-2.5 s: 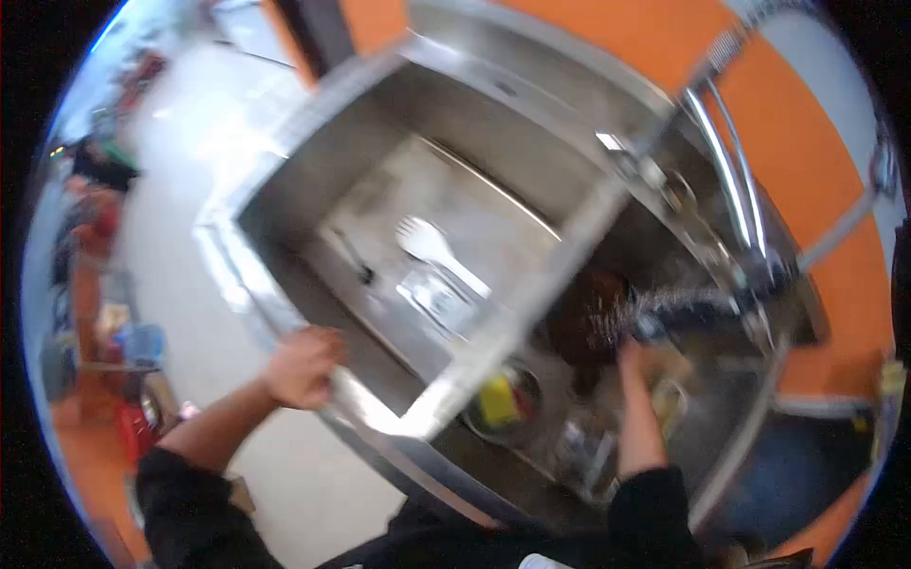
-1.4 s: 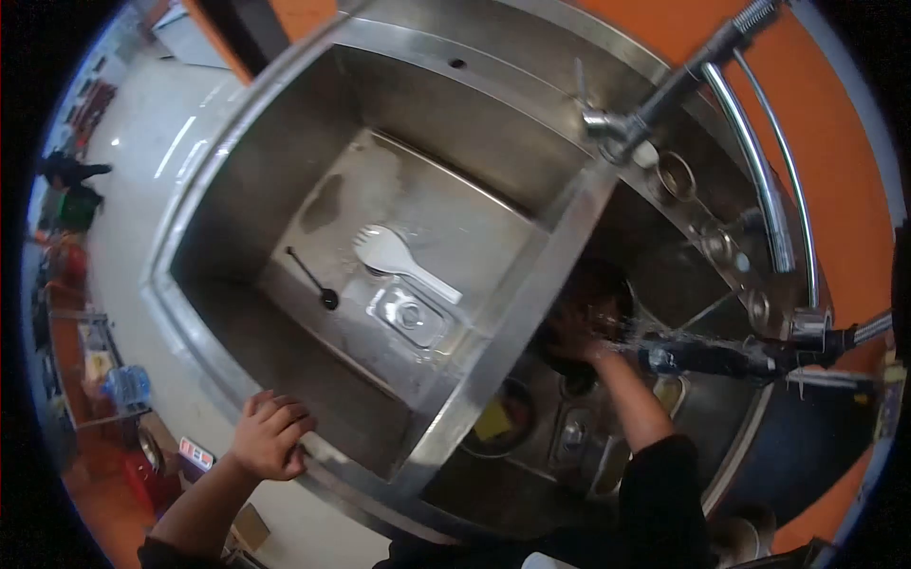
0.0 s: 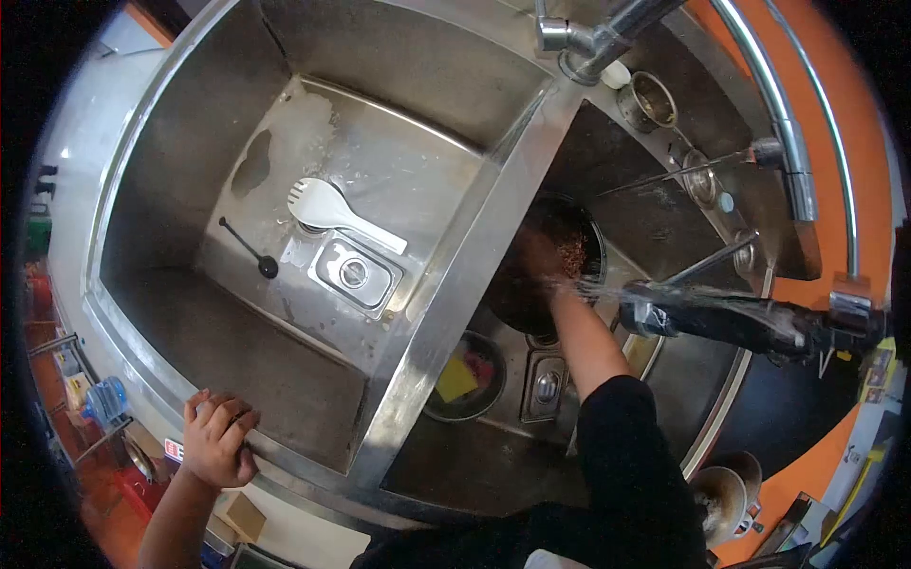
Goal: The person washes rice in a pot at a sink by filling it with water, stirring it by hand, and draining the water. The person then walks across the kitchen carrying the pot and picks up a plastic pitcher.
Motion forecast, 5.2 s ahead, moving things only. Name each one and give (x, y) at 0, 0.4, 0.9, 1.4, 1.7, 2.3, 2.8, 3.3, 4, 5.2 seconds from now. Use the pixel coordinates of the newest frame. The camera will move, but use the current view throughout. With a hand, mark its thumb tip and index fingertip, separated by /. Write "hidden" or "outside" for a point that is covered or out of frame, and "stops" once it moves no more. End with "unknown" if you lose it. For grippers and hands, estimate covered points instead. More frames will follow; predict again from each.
right hand: (507, 248)/(513, 222) (536, 218)/(549, 207) (554, 209)/(559, 199) (526, 212)/(527, 197) (518, 236)/(521, 206) (528, 248)/(546, 217) (522, 276)/(527, 248) (545, 216)/(544, 200) (532, 260)/(540, 225) (513, 267)/(521, 224)

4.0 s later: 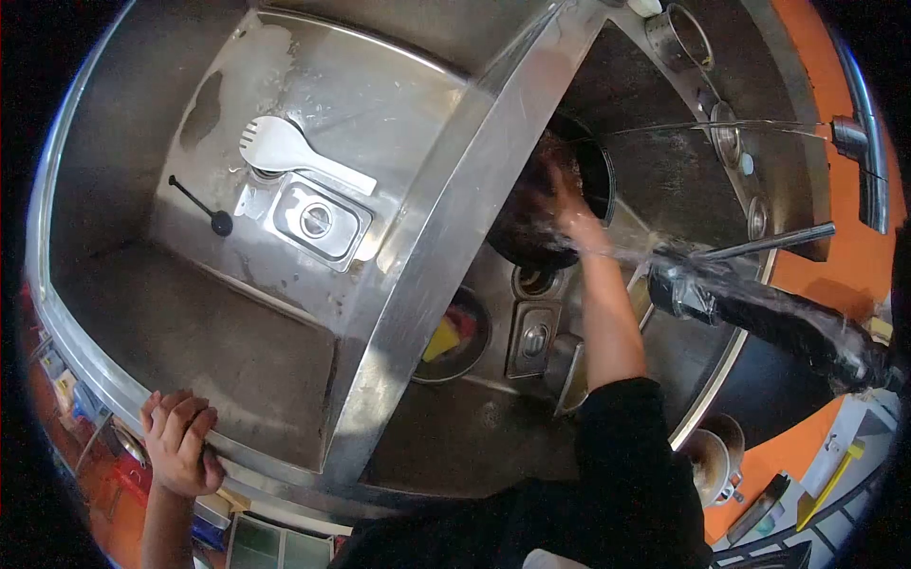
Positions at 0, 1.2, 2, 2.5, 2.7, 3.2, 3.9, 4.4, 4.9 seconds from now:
right hand: (524, 202)/(535, 162) (501, 208)/(512, 160) (511, 201)/(518, 168) (507, 205)/(506, 181) (535, 186)/(535, 167) (512, 152)/(524, 128) (502, 160)/(508, 129) (517, 186)/(514, 155) (515, 151)/(525, 124)

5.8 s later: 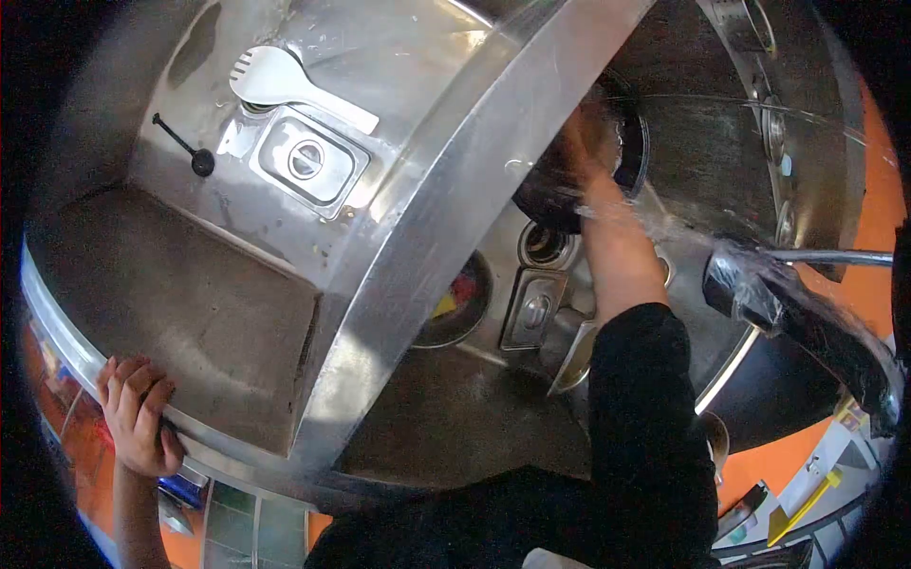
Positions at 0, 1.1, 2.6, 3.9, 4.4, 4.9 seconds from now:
black pot of red rice: (585, 156) (585, 156) (585, 156) (556, 205) (608, 277) (634, 412)
right hand: (544, 104)/(564, 80) (563, 115)/(568, 95) (495, 222)/(523, 190) (562, 270)/(577, 256) (612, 321)/(609, 306) (623, 431)/(625, 400)

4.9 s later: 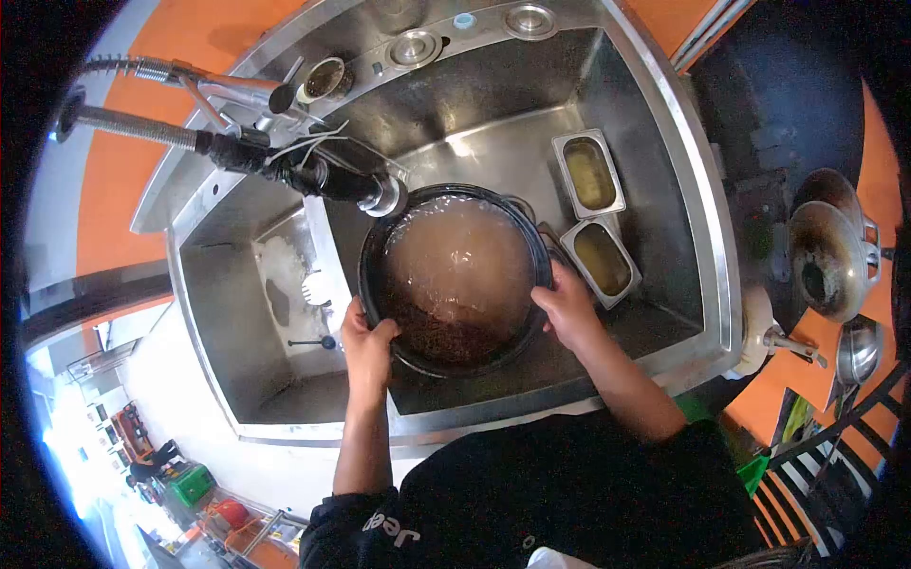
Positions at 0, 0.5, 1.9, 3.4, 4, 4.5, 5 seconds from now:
black pot of red rice: (454, 280) (398, 343) (357, 355) (348, 355) (345, 355) stops
left hand: (392, 326)/(388, 303) (332, 398)/(321, 383) (290, 397)/(280, 395) (281, 397)/(270, 394) (277, 398)/(266, 394) (270, 401)/(260, 395) (268, 394)/(258, 387)
right hand: (532, 291)/(527, 270) (491, 347)/(485, 317) (478, 297)/(453, 289) (494, 271)/(483, 269) (488, 270)/(477, 269) (482, 273)/(473, 273) (479, 271)/(469, 273)

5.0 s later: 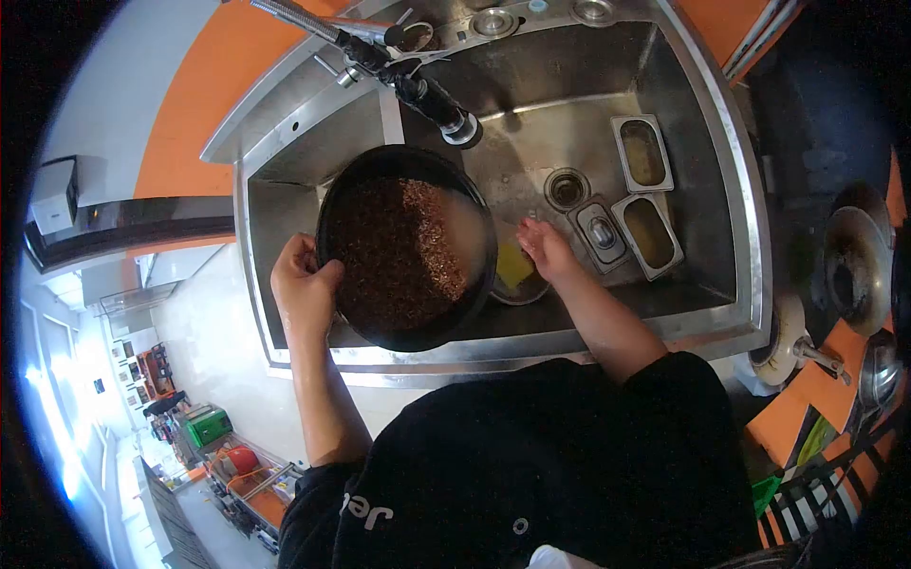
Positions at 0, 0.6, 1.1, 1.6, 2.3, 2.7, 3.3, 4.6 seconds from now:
black pot of red rice: (406, 248) (407, 246) (407, 236) (412, 236) (412, 243) (418, 250) (416, 248) (300, 461)
left hand: (331, 267)/(324, 258) (331, 266)/(323, 244) (328, 254)/(322, 246) (328, 251)/(320, 242) (331, 266)/(321, 249) (334, 277)/(323, 263) (333, 280)/(323, 270) (308, 495)/(307, 490)
right hand: (536, 220)/(526, 221) (531, 221)/(522, 220) (524, 226)/(514, 225) (514, 230)/(498, 240) (512, 235)/(498, 237) (511, 237)/(495, 238) (501, 234)/(490, 242) (312, 435)/(323, 426)

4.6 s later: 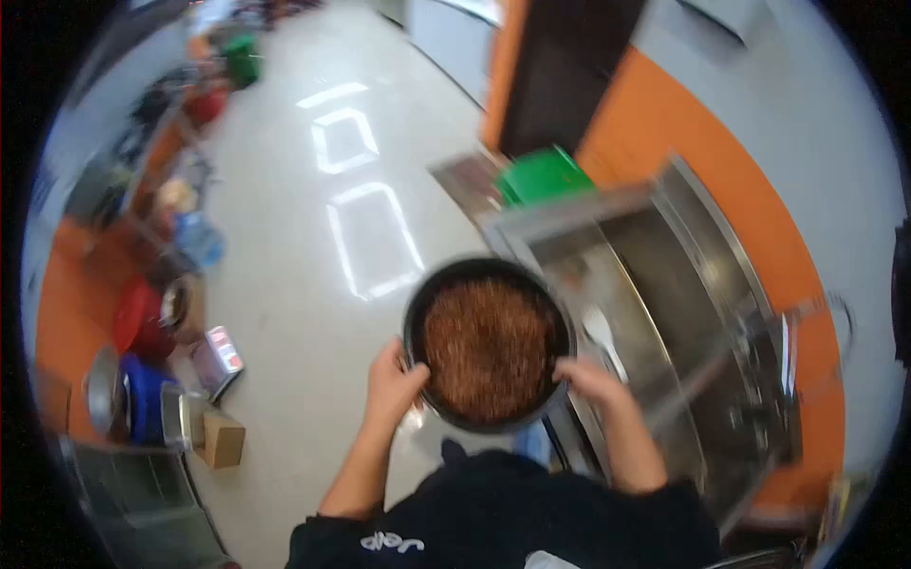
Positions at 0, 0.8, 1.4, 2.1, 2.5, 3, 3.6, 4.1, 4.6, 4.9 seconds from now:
black pot of red rice: (488, 344) (358, 184) (367, 79) (343, 48) (350, 42) (349, 30) (345, 18) (336, 9) (327, 5) outside
left hand: (428, 365)/(423, 355) (234, 27)/outside (347, 81)/(351, 91) (341, 50)/(343, 56) (349, 42)/(353, 45) (353, 29)/(354, 33) (345, 18)/(347, 19) (338, 9)/(340, 9) (331, 4)/(330, 6) outside/(326, 0)
right hand: (558, 372)/(557, 378) (388, 185)/(386, 191) (381, 84)/(381, 90) (415, 62)/(416, 65) (444, 17)/(443, 19) outside outside outside stops

